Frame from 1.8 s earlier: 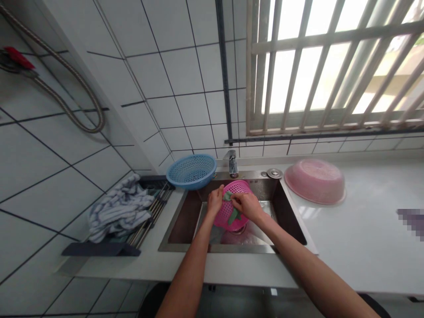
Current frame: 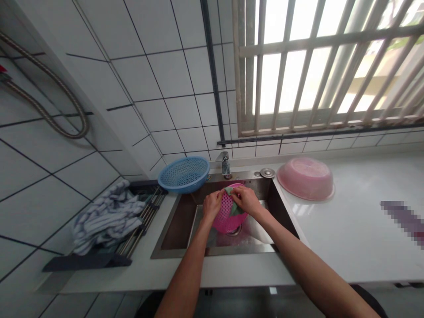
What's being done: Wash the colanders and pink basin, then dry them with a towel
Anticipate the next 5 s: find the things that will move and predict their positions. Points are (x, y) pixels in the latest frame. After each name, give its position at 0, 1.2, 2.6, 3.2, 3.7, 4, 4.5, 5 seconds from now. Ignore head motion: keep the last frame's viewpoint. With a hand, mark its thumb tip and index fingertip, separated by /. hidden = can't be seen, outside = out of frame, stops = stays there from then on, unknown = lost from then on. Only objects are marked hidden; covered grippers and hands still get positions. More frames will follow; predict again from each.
green scrubbing cloth: (233, 201) (239, 198) (219, 201) (228, 191) (243, 199) (237, 205) (245, 201) (235, 206)
left hand: (223, 190)/(224, 198) (220, 188)/(221, 200) (213, 186)/(216, 198) (213, 186)/(215, 199) (225, 189)/(227, 197) stops
right hand: (232, 196)/(229, 196) (240, 188)/(237, 187) (223, 206)/(220, 206) (231, 197)/(227, 196) (242, 186)/(240, 186) (233, 197)/(229, 196) (243, 188)/(242, 189) (235, 195)/(232, 195)

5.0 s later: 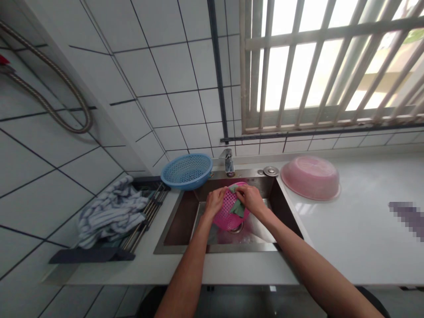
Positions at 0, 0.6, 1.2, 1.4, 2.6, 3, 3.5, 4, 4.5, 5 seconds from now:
green scrubbing cloth: (237, 203) (242, 199) (241, 198) (238, 193) (230, 192) (247, 197) (245, 196) (246, 197) (237, 198) (234, 199)
right hand: (237, 193)/(234, 193) (239, 188)/(236, 187) (239, 188)/(237, 188) (236, 190)/(233, 191) (233, 199)/(228, 199) (245, 186)/(243, 185) (243, 187)/(240, 186) (245, 185)/(242, 185) (235, 192)/(232, 192) (231, 195)/(228, 196)

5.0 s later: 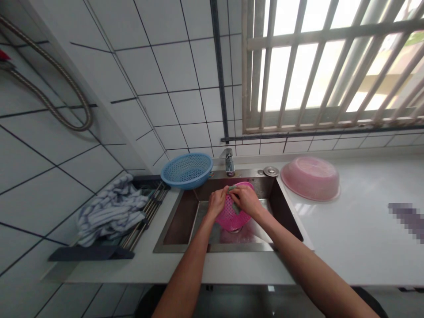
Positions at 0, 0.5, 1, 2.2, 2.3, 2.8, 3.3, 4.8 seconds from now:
green scrubbing cloth: (234, 199) (224, 197) (225, 196) (247, 197) (244, 196) (243, 199) (243, 199) (244, 195)
left hand: (227, 187)/(228, 198) (221, 185)/(221, 197) (220, 184)/(219, 197) (230, 190)/(232, 197) (230, 190)/(232, 196) (225, 185)/(225, 199) (226, 186)/(225, 199) (224, 187)/(226, 195)
right hand: (231, 195)/(228, 196) (225, 204)/(223, 206) (227, 202)/(224, 202) (245, 185)/(242, 184) stops

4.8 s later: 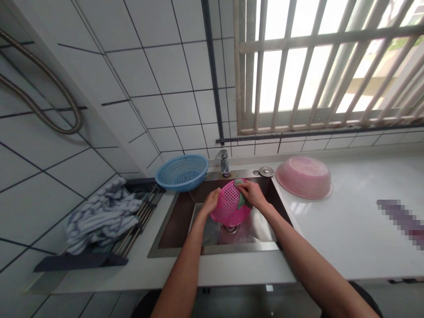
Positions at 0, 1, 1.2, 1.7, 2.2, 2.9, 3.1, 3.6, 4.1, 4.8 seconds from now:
pink plastic colander: (230, 204) (229, 208) (232, 209) (230, 203) (229, 205) (233, 205) (236, 204) (226, 212) (229, 210) (229, 208)
green scrubbing cloth: (240, 196) (232, 202) (243, 200) (242, 196) (237, 200) (244, 197) (244, 194) (230, 205) (228, 191) (223, 193)
right hand: (240, 188)/(236, 187) (229, 197)/(226, 197) (240, 187)/(238, 187) (241, 184)/(238, 183) (236, 189)/(233, 188) (242, 183)/(239, 183) (241, 184)/(238, 182) (227, 196)/(224, 194) (228, 196)/(223, 195) (223, 200)/(219, 199)

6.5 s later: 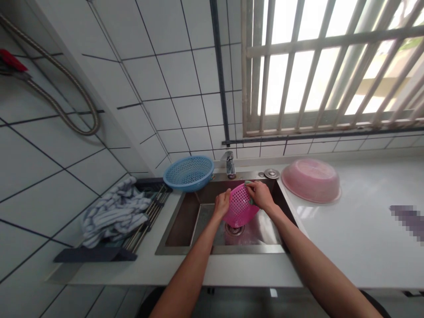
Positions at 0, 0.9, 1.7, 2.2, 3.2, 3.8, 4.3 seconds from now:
pink plastic colander: (240, 206) (236, 206) (237, 205) (234, 202) (232, 201) (235, 202) (217, 191)
green scrubbing cloth: (250, 190) (245, 197) (245, 194) (228, 197) (249, 198) (248, 209) (264, 206)
left hand: (229, 189)/(231, 201) (225, 186)/(222, 200) (219, 184)/(219, 198) (210, 185)/(216, 195) (210, 186)/(217, 195) (212, 186)/(218, 196) (204, 187)/(192, 202)
right hand: (248, 187)/(245, 187) (244, 187)/(241, 186) (246, 182)/(242, 181) (230, 200)/(228, 199) (252, 191)/(249, 193) (246, 208)/(247, 213) (262, 192)/(263, 195)

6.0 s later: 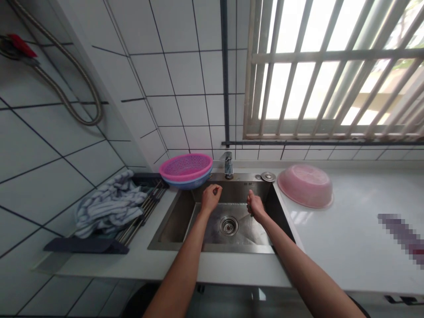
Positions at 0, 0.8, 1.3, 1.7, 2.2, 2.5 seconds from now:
green scrubbing cloth: (250, 209) (290, 186) (322, 167) (313, 180) (260, 185) (256, 191)
translucent plastic basin: (305, 185) (306, 184) (317, 151) (288, 157) (237, 210) (233, 211)
left hand: (221, 188)/(222, 191) (224, 190)/(225, 193) (223, 189)/(224, 192) (219, 186)/(221, 187) (219, 181)/(219, 176) (218, 176)/(214, 166)
right hand: (249, 190)/(247, 200) (295, 197)/(294, 200) (320, 163)/(321, 161) (304, 176)/(308, 182) (254, 191)/(257, 192) (250, 196)/(253, 198)

